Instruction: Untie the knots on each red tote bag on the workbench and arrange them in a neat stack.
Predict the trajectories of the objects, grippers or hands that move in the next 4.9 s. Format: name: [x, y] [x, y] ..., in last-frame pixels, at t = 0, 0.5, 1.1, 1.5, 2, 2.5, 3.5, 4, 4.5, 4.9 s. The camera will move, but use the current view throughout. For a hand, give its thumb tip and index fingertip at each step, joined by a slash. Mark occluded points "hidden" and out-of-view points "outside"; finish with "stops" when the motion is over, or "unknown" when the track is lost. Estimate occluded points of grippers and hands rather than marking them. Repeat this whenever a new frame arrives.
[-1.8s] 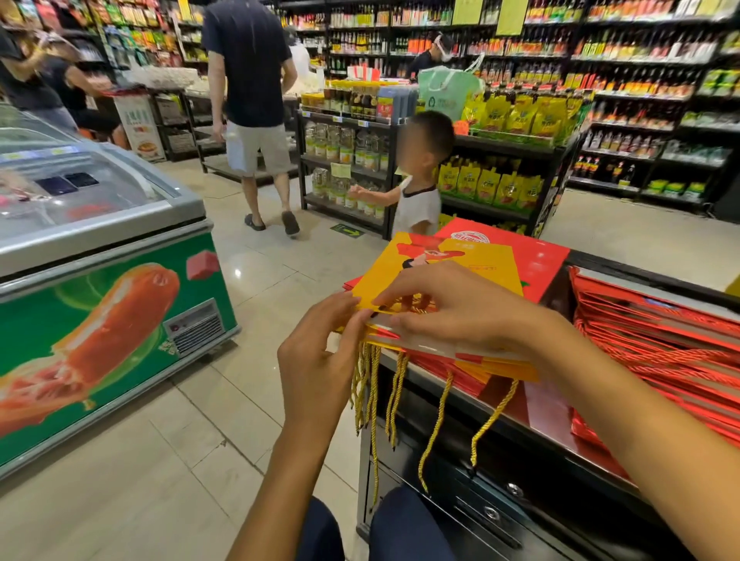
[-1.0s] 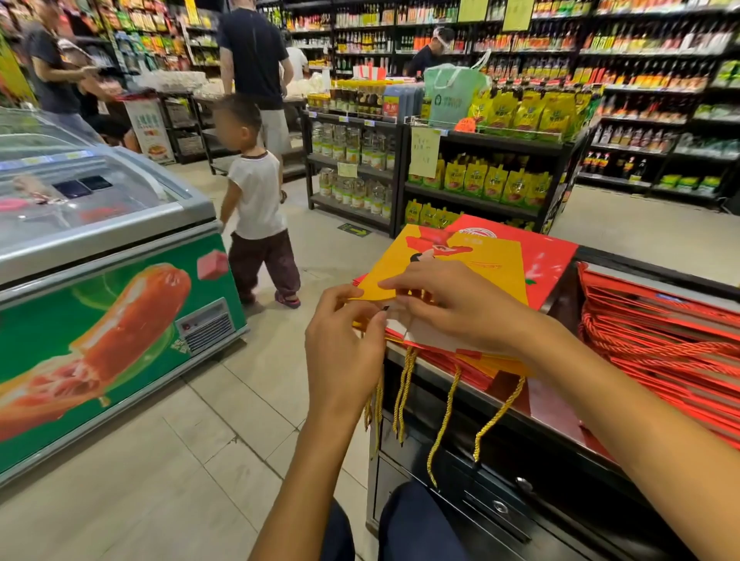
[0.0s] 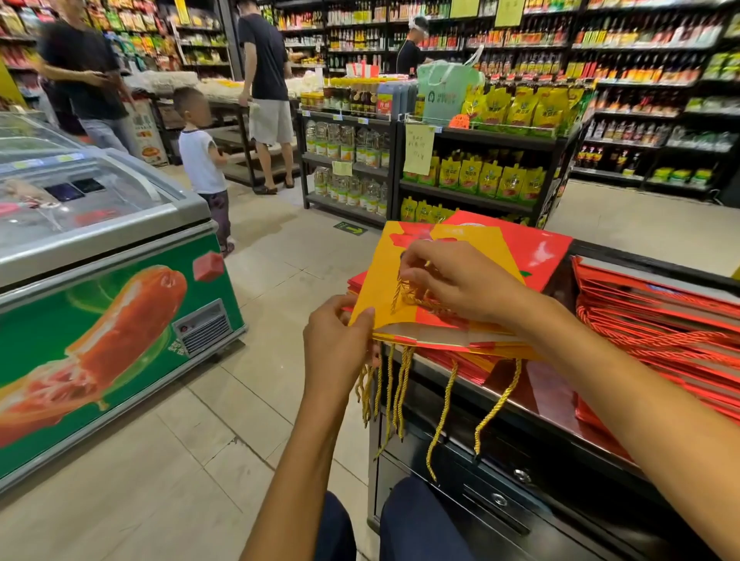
yellow paper tote bag with gold cord handles: [443, 278] [440, 281] [422, 171] [425, 285] [422, 287] [432, 287] stops
left hand: [366, 306]/[364, 297] [382, 311]/[390, 327] [406, 198]/[427, 155] [494, 350]/[495, 318] [367, 342]/[363, 336] [369, 348]/[368, 341] [379, 352]/[380, 347] [378, 353]/[376, 341] [374, 352]/[370, 337] [373, 344]/[365, 327]
right hand: [405, 270]/[406, 275] [433, 309]/[425, 293] [494, 153]/[481, 147] [428, 294]/[419, 292] [381, 318]/[382, 314] [456, 278]/[455, 271] [445, 283]/[440, 271] [384, 309]/[384, 308] [399, 320]/[395, 326] [394, 320]/[382, 324]

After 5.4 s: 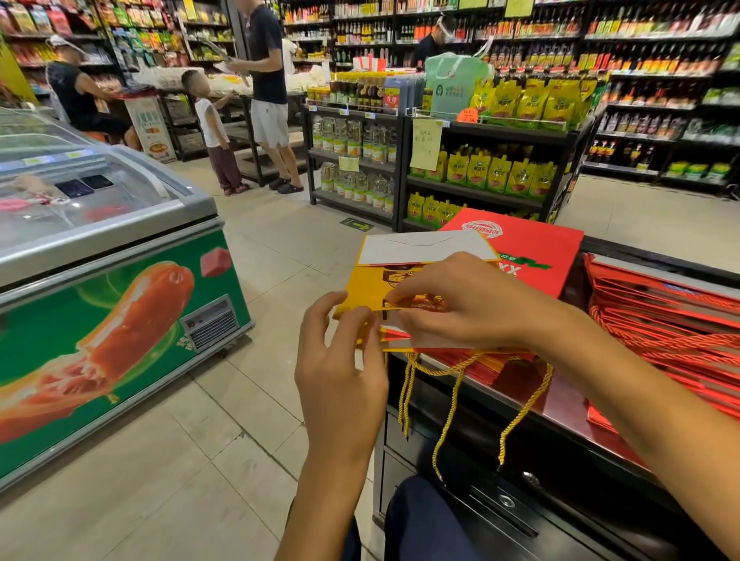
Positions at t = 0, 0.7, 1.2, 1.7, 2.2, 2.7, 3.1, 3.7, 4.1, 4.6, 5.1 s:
yellow paper tote bag with gold cord handles: [437, 289] [433, 290] [436, 291] [432, 292] [435, 291] [443, 265] [558, 180] outside [719, 288] [710, 299] [727, 279]
left hand: [373, 322]/[370, 312] [381, 317]/[387, 315] [342, 301]/[327, 305] [365, 329]/[356, 307] [371, 294]/[356, 291] [370, 271]/[374, 273] [451, 179]/[455, 183] [669, 175]/[655, 181] [626, 241]/[599, 263] [637, 322]/[614, 339] [532, 262]/[533, 268]
right hand: [396, 306]/[386, 299] [395, 287]/[382, 285] [409, 306]/[405, 305] [399, 284]/[396, 287] [463, 278]/[475, 260] [484, 235]/[496, 252] [592, 165]/[608, 183] outside outside [681, 332]/[674, 367] [655, 252]/[646, 248]

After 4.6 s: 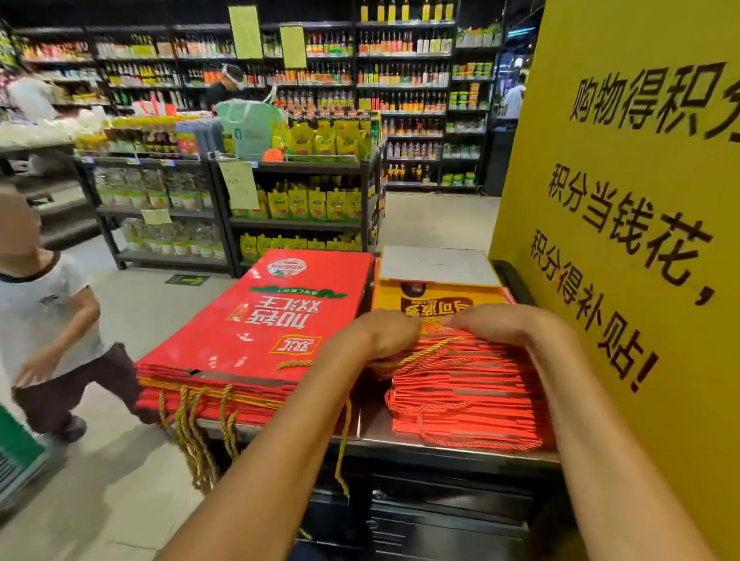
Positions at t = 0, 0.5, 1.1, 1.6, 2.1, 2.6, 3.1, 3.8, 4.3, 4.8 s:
yellow paper tote bag with gold cord handles: [439, 295] [415, 291] [381, 306] stops
red paper tote bag with gold cord handles: [272, 310] [272, 310] [264, 329] [264, 341] [251, 347] [257, 348] [256, 351] [249, 348] stops
left hand: [410, 323]/[403, 341] [313, 300]/[319, 304] [179, 368]/[189, 360] [173, 411]/[181, 394] [167, 425]/[171, 400] [170, 433]/[169, 410] [164, 427]/[172, 407] [186, 405]/[176, 390] [182, 389]/[188, 377] [150, 411]/[165, 393]
right hand: [436, 322]/[448, 347] [387, 273]/[385, 269] [293, 379]/[277, 362] [254, 333]/[243, 318] [201, 434]/[168, 424] [201, 403]/[198, 401] [201, 396]/[188, 405] [186, 386]/[169, 384] [183, 378]/[172, 381] [186, 384]/[176, 383]

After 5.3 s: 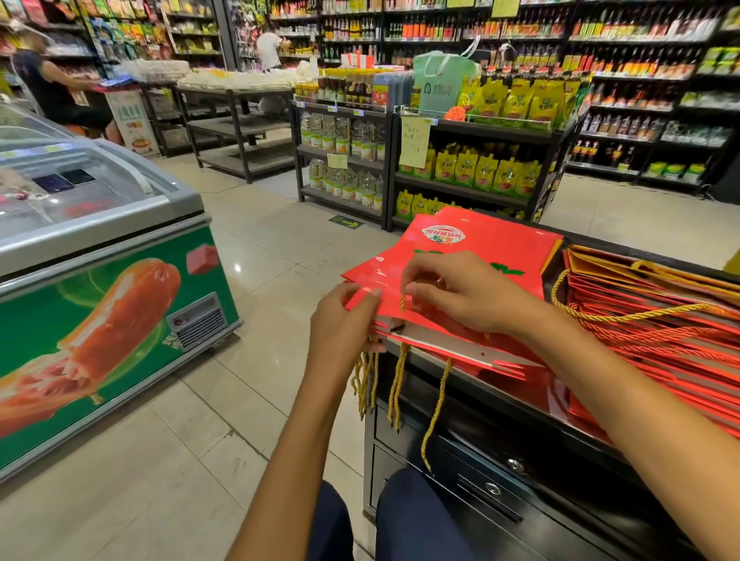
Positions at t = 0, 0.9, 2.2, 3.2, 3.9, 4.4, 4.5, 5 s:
red paper tote bag with gold cord handles: [451, 281] [421, 247] [431, 281] [431, 281] [431, 277] stops
left hand: [375, 288]/[369, 284] [377, 259]/[358, 227] [369, 332]/[365, 324] [360, 333]/[360, 317] [363, 318]/[359, 306] [383, 312]/[378, 300] [390, 308]/[381, 294] [383, 308]/[384, 297]
right hand: [408, 288]/[407, 288] [425, 262]/[415, 236] [416, 291]/[419, 291] [392, 303]/[391, 301] [398, 306]/[385, 313] [397, 294]/[383, 283] [395, 294]/[382, 282] [393, 284]/[382, 277]

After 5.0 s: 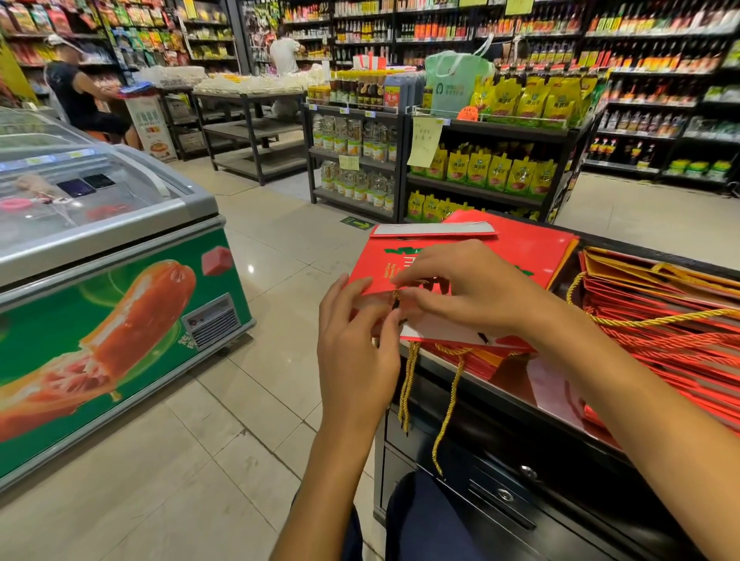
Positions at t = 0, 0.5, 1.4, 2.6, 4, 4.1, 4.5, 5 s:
red paper tote bag with gold cord handles: [441, 278] [439, 279] [441, 278] outside [693, 279] stops
red paper tote bag with gold cord handles: [515, 254] [515, 254] [515, 254] [515, 254] [515, 254] [515, 254] [497, 259] [475, 284]
left hand: [394, 311]/[395, 301] [363, 284]/[345, 281] [377, 283]/[370, 286] [622, 226]/[618, 223] [566, 254]/[567, 257] [483, 266]/[501, 262] [396, 287]/[400, 299] [385, 318]/[392, 307]
right hand: [404, 288]/[393, 280] [413, 289]/[407, 287] [481, 273]/[503, 281] outside [674, 232]/[666, 232] [598, 252]/[583, 243] [442, 336]/[434, 318] [465, 269]/[454, 259]

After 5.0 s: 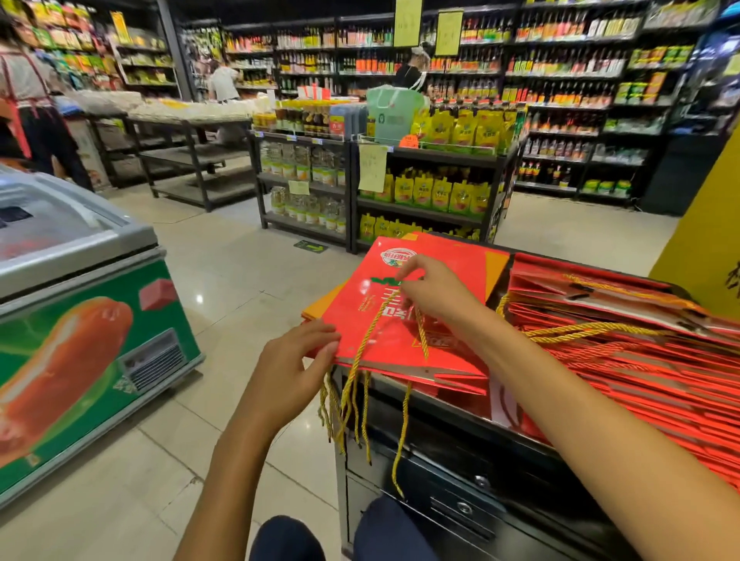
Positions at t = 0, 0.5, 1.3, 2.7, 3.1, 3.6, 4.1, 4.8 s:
red paper tote bag with gold cord handles: [407, 307] [398, 308] [392, 315] [392, 315] [391, 311] [396, 310] [392, 314] [390, 314]
left hand: [333, 343]/[340, 332] [333, 358]/[336, 337] [340, 365]/[340, 340] [339, 357]/[342, 338] [350, 352]/[345, 341] [353, 340]/[345, 331] [346, 348]/[347, 337] [326, 318]/[316, 314]
right hand: [407, 290]/[397, 281] [399, 323]/[366, 293] [370, 342]/[355, 338] [355, 343]/[354, 343] [361, 342]/[353, 331] [361, 331]/[349, 328] [362, 323]/[349, 320] [366, 323]/[364, 324]

